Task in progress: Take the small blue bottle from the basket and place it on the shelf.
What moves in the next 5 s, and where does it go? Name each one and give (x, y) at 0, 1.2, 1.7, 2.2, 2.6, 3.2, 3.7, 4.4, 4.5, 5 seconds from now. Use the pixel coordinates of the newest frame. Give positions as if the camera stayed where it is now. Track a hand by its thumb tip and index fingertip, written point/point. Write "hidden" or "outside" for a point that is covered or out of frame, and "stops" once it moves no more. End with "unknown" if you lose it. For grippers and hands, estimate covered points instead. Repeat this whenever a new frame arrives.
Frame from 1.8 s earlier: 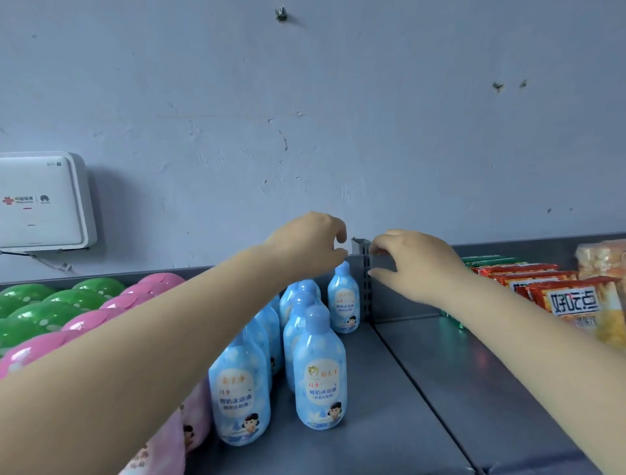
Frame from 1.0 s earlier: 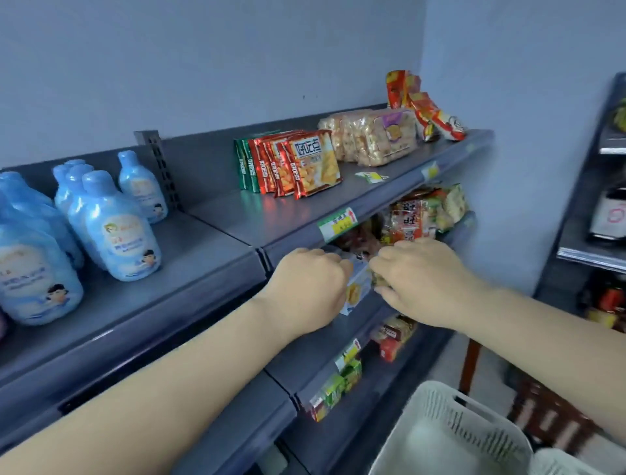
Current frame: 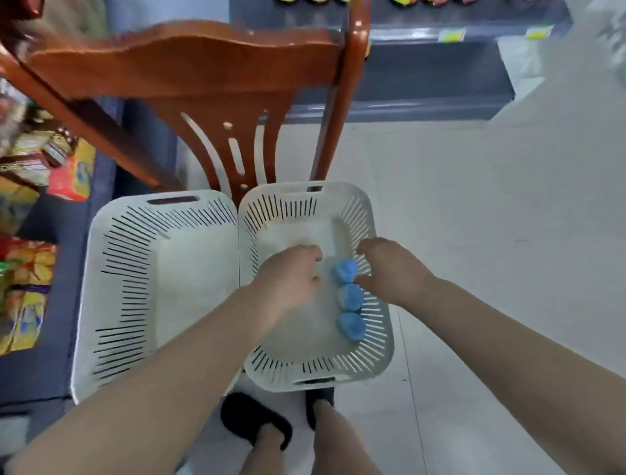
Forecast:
small blue bottle: (344, 270) (298, 237) hidden hidden hidden hidden hidden hidden hidden hidden
left hand: (319, 272)/(321, 253) (302, 252)/(302, 217) outside unknown
right hand: (358, 273)/(359, 255) (303, 226)/(297, 215) unknown

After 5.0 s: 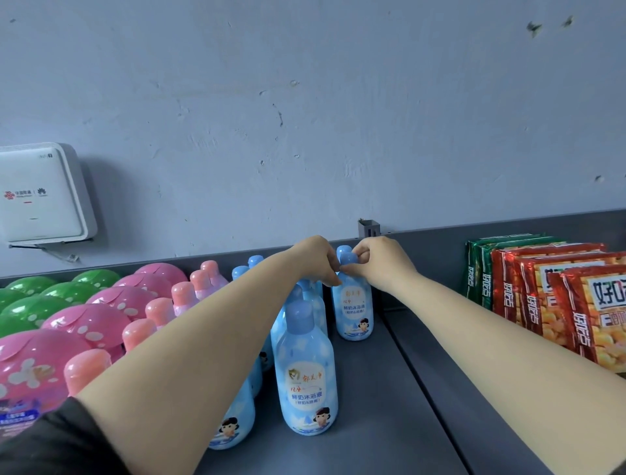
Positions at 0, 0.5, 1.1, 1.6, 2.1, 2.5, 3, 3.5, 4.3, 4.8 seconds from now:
small blue bottle: (352, 301) (353, 302) (342, 318) stops
left hand: (338, 284)/(336, 275) (338, 276)/(336, 271) (358, 281)/(360, 275) outside unknown
right hand: (338, 269)/(349, 261) (340, 270)/(354, 254) (403, 287)/(418, 269) outside unknown

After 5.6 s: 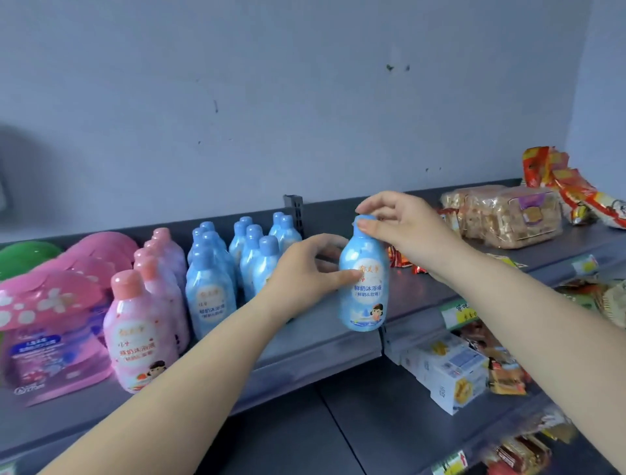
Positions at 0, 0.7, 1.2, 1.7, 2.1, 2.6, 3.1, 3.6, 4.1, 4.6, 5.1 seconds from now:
small blue bottle: (364, 277) (322, 239) (308, 249) (304, 251) (308, 258) stops
left hand: (361, 274)/(358, 250) (305, 225)/(305, 218) (288, 234)/(293, 230) (285, 238)/(289, 235) (280, 215)/(285, 219) (325, 234)/(320, 234) (477, 368)/(472, 366) outside outside outside outside
right hand: (353, 221)/(356, 214) (306, 202)/(307, 195) (291, 217)/(292, 212) (289, 224)/(290, 218) (299, 214)/(302, 202) (343, 245)/(349, 235) (533, 432)/(544, 414) outside unknown

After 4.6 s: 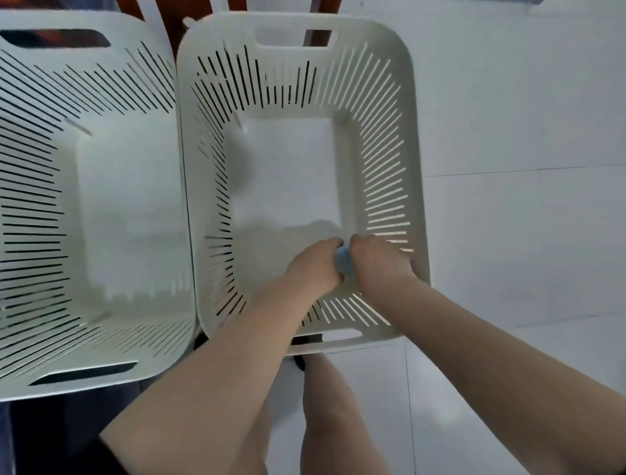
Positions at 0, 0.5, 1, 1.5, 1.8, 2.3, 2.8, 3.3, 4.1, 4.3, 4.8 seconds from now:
small blue bottle: (343, 260) (312, 226) hidden hidden hidden hidden hidden hidden hidden hidden hidden
left hand: (336, 275)/(341, 239) (319, 257)/(319, 208) unknown
right hand: (371, 262)/(359, 241) (319, 222)/(311, 195) unknown

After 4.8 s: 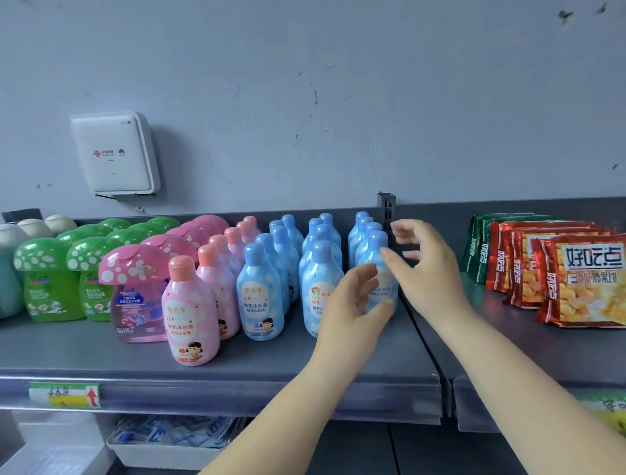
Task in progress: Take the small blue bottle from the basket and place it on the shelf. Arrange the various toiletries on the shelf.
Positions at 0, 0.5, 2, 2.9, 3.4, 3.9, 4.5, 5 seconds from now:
light blue Giving bottle with white cap: (8, 274) (8, 274) (8, 274) outside outside outside outside outside
left hand: (390, 301)/(385, 263) (172, 325)/(170, 322) outside outside outside outside outside outside
right hand: (382, 248)/(387, 226) (218, 309)/(223, 307) outside outside outside outside outside outside

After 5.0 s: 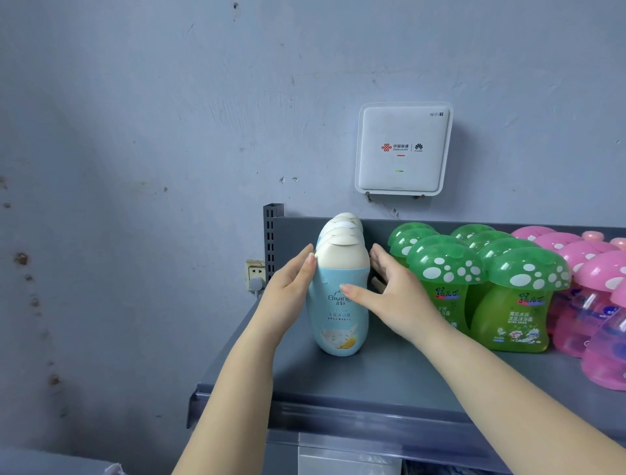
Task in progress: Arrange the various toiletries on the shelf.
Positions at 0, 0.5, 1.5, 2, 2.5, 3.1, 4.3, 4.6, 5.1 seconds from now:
left hand: (314, 252)/(314, 239) (318, 204)/(319, 197) (325, 240)/(334, 231) (326, 239)/(336, 229) (314, 212)/(315, 212) (405, 206)/(407, 205) (406, 252)/(406, 251) (406, 254)/(402, 252) (416, 244)/(412, 240)
right hand: (340, 289)/(363, 240) (357, 205)/(364, 195) (351, 230)/(351, 231) (350, 231)/(353, 232) (366, 210)/(366, 199) (460, 220)/(452, 204) (453, 252)/(440, 238) (453, 251)/(440, 238) (471, 248)/(458, 232)

